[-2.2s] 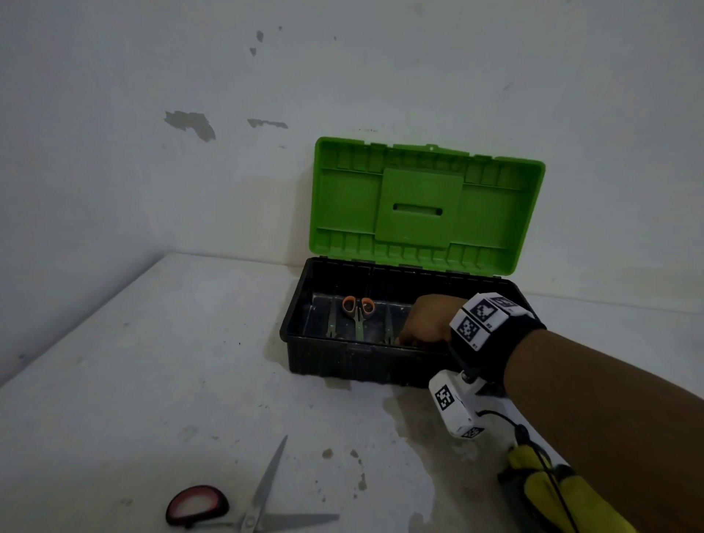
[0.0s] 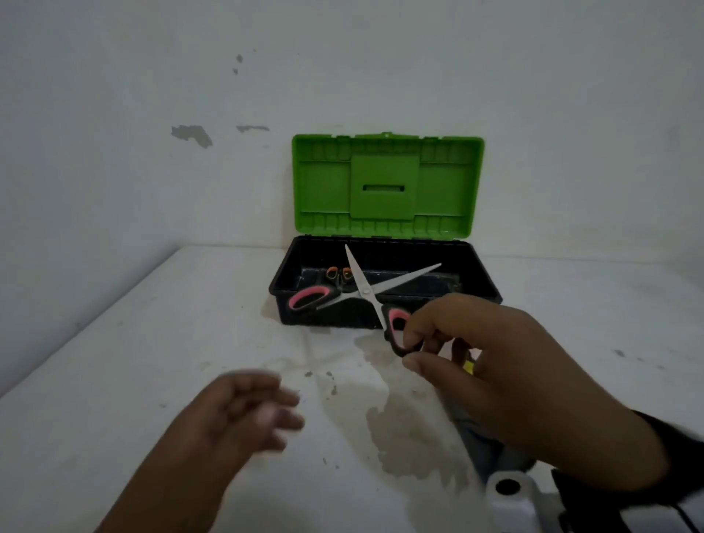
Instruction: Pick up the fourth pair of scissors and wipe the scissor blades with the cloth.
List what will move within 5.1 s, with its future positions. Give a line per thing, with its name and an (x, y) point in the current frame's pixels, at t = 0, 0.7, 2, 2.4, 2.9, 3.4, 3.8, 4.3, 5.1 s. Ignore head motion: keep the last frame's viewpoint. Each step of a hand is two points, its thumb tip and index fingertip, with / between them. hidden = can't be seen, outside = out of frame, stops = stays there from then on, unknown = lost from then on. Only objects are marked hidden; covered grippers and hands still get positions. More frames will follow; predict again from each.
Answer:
pink and black handled scissors: hidden (396, 273) (382, 294) (397, 292) (396, 298) (398, 298) (396, 298) (388, 293) (367, 289)
yellow and grey cloth: (479, 418) (479, 418) (509, 363) (481, 372) (450, 384) (453, 391) (457, 395) (457, 394) (495, 377)

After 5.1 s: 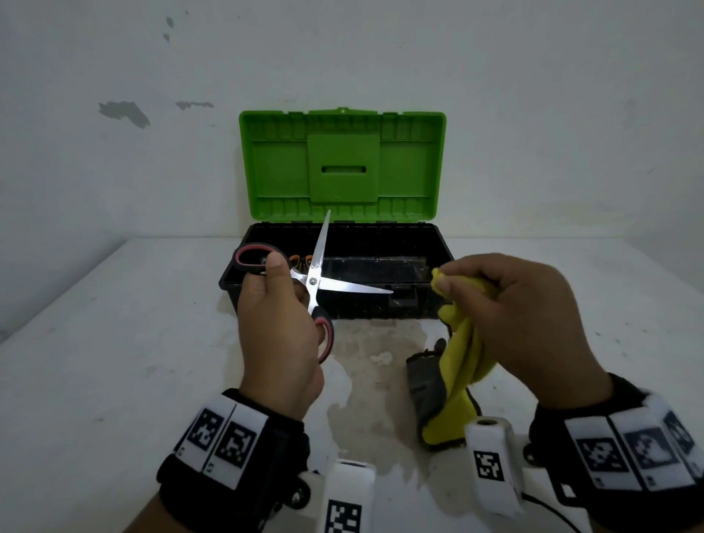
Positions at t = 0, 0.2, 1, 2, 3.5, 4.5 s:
pink and black handled scissors: (313, 281) (334, 288) (342, 297) (324, 297) (358, 329) (365, 323)
yellow and grey cloth: (453, 368) (435, 360) (405, 382) (453, 387) (424, 399) (438, 357)
left hand: (271, 251)/(300, 264) (295, 252)/(324, 264) (304, 253)/(327, 288) (295, 252)/(303, 293) (340, 276)/(328, 320) (346, 273)/(338, 317)
right hand: (441, 281)/(438, 276) (399, 268)/(400, 264) (356, 300)/(357, 297) (439, 318)/(441, 323) (389, 309)/(381, 303) (435, 272)/(428, 262)

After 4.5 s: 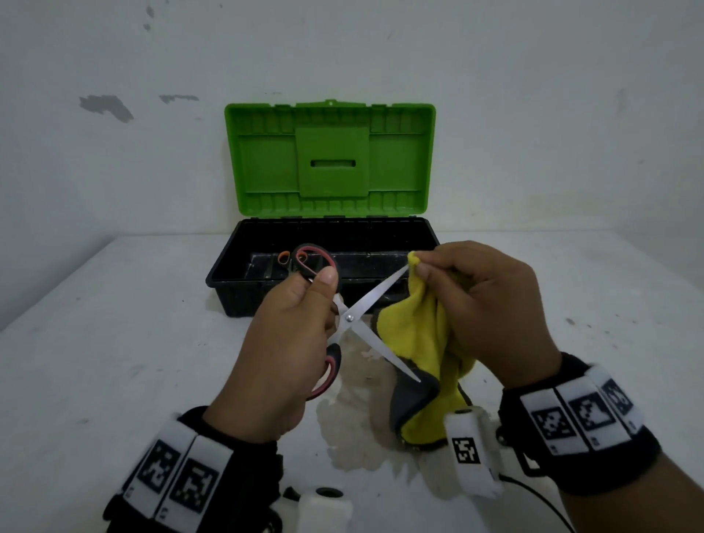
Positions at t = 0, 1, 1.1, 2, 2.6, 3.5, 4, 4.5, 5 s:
pink and black handled scissors: (350, 318) (340, 320) (338, 320) (343, 325) (349, 315) (343, 295) (351, 325) (338, 286) (323, 279)
yellow and grey cloth: (426, 352) (406, 378) (405, 379) (417, 369) (403, 389) (441, 363) (410, 387) (411, 397) (386, 399)
left hand: (330, 267)/(322, 312) (322, 265)/(313, 310) (323, 265)/(312, 310) (329, 267)/(315, 312) (345, 266)/(344, 304) (346, 283)/(347, 293) (347, 322)/(332, 323) (283, 281)/(305, 304) (281, 266)/(310, 275)
right hand: (422, 265)/(415, 256) (381, 289)/(380, 297) (377, 292)/(375, 296) (405, 287)/(403, 289) (362, 305)/(350, 299) (434, 282)/(426, 289) (358, 305)/(357, 341) (381, 308)/(376, 337) (358, 319)/(354, 342)

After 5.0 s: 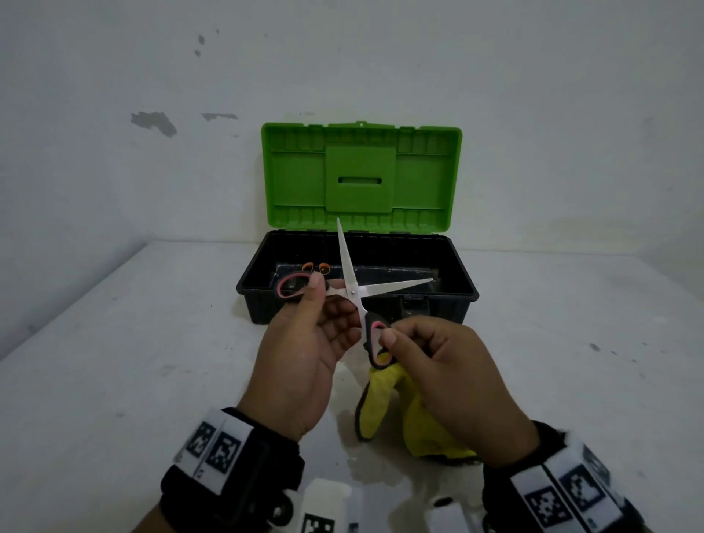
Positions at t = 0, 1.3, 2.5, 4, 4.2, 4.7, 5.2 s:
pink and black handled scissors: (354, 292) (357, 308) (350, 316) (326, 302) (332, 307) (342, 311) (344, 315)
yellow and grey cloth: (412, 412) (405, 397) (388, 410) (430, 380) (446, 364) (424, 398) (420, 402)
left hand: (316, 278)/(341, 287) (323, 280)/(340, 309) (302, 284)/(325, 283) (277, 274)/(309, 296) (283, 274)/(315, 287) (294, 276)/(322, 310) (302, 275)/(328, 317)
right hand: (387, 332)/(382, 354) (372, 325)/(376, 308) (371, 324)/(365, 318) (453, 303)/(442, 298) (461, 280)/(451, 271) (380, 322)/(373, 305) (372, 322)/(363, 310)

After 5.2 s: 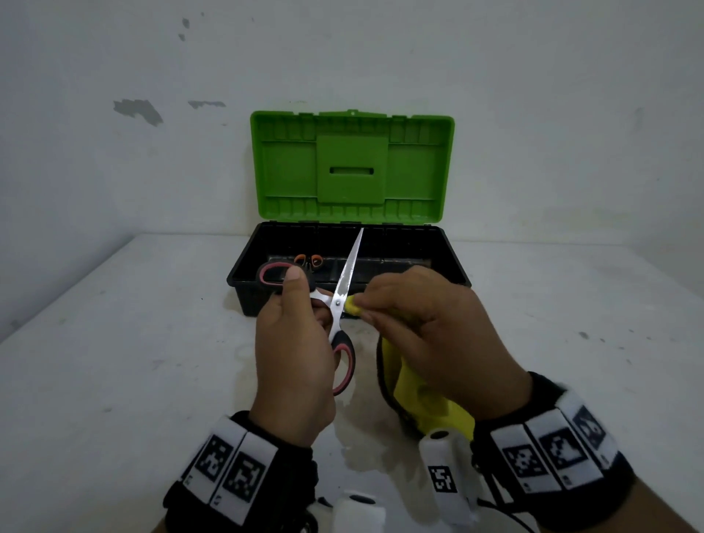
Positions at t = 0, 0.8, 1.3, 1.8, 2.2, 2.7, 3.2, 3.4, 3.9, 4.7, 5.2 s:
pink and black handled scissors: (337, 304) (333, 314) (330, 314) (339, 312) (341, 317) (330, 322) (337, 333) (340, 333) (339, 335) (341, 333) (343, 330)
yellow and grey cloth: (412, 390) (415, 396) (418, 395) (415, 393) (410, 406) (435, 373) (397, 400) (399, 393) (403, 390) (431, 377) (405, 395)
left hand: (293, 264)/(320, 307) (292, 276)/(320, 309) (285, 278)/(314, 303) (301, 268)/(321, 315) (304, 275)/(323, 316) (304, 269)/(298, 322) (312, 279)/(305, 331) (316, 282)/(321, 330) (318, 281)/(314, 328) (320, 280)/(312, 326) (327, 275)/(312, 332)
right hand: (364, 312)/(355, 300) (383, 326)/(377, 320) (400, 334)/(392, 323) (379, 311)/(373, 304) (377, 331)/(369, 322) (415, 298)/(407, 286) (362, 320)/(354, 316) (370, 316)/(362, 312) (380, 304)/(371, 298) (411, 279)/(402, 272) (359, 312)/(350, 312)

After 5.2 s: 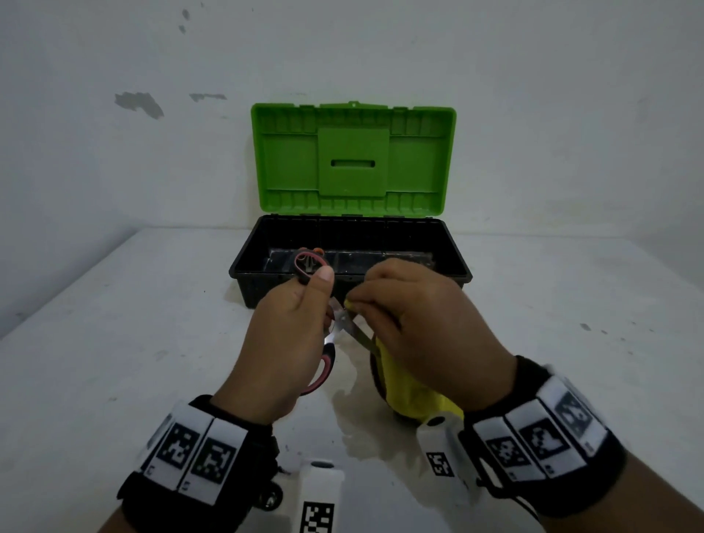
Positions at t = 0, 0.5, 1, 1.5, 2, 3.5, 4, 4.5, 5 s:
pink and black handled scissors: (343, 319) (348, 318) (348, 325) (346, 318) (349, 322) (357, 329) (355, 311) (340, 310) (335, 335)
yellow and grey cloth: (405, 382) (410, 378) (416, 375) (405, 383) (404, 389) (432, 364) (427, 385) (419, 387) (455, 364)
left hand: (327, 264)/(313, 320) (328, 266)/(319, 323) (327, 270)/(328, 321) (321, 271)/(316, 315) (326, 269)/(319, 319) (334, 279)/(331, 327) (326, 269)/(324, 320) (309, 268)/(314, 318) (325, 282)/(312, 331)
right hand: (359, 300)/(351, 301) (377, 292)/(369, 290) (385, 287)/(380, 283) (369, 305)/(364, 294) (372, 315)/(366, 310) (411, 279)/(411, 283) (385, 324)/(373, 313) (378, 326)/(376, 338) (462, 276)/(463, 296)

